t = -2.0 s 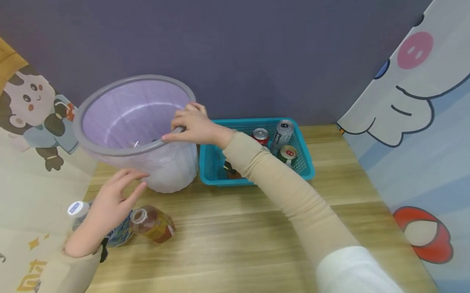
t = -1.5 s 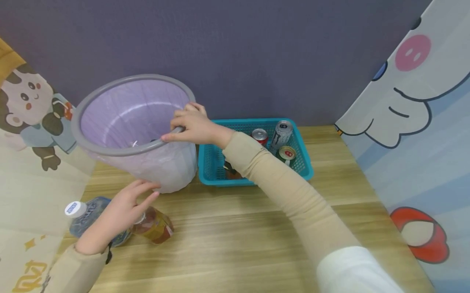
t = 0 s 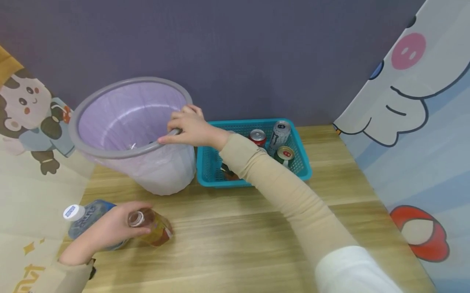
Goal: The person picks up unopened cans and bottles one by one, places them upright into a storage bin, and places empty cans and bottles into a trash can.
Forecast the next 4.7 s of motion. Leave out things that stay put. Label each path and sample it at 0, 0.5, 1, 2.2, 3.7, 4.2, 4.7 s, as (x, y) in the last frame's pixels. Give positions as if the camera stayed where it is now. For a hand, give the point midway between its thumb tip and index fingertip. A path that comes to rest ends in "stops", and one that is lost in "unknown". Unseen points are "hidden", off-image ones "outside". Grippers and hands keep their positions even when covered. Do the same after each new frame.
gold and red labeled plastic bottle: (154, 228) (154, 226) (155, 226) (163, 210) hidden hidden (101, 138)
left hand: (153, 220) (153, 221) (153, 219) (155, 205) unknown

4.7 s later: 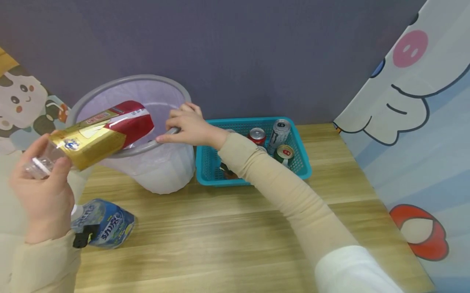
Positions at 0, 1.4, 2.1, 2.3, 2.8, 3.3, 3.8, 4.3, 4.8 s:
gold and red labeled plastic bottle: (97, 138) (119, 132) (120, 132) (122, 133) hidden hidden hidden hidden hidden
left hand: (58, 142) (91, 124) (97, 121) (98, 122) (104, 128) (104, 128) (100, 131) (99, 145) (105, 158)

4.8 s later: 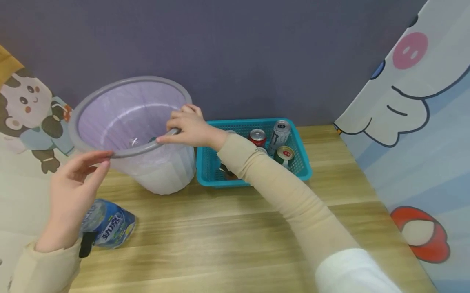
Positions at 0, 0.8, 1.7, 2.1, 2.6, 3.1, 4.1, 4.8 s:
blue plastic bottle with white cap: (105, 223) (105, 223) (105, 223) (105, 223) (105, 223) (105, 223) (99, 225) (95, 222)
left hand: (107, 157) (82, 179) (50, 196) (62, 198) (71, 203) (76, 206) (90, 218) (87, 216)

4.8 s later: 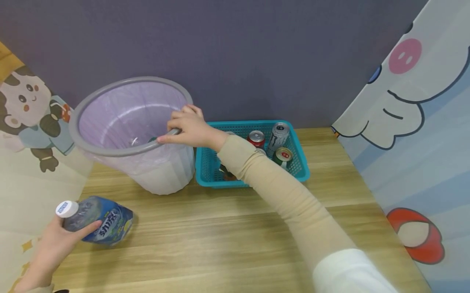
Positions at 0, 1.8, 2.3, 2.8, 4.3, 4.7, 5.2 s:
blue plastic bottle with white cap: (97, 220) (27, 189) hidden hidden (118, 123) (120, 124) (128, 133)
left hand: (85, 215) outside unknown

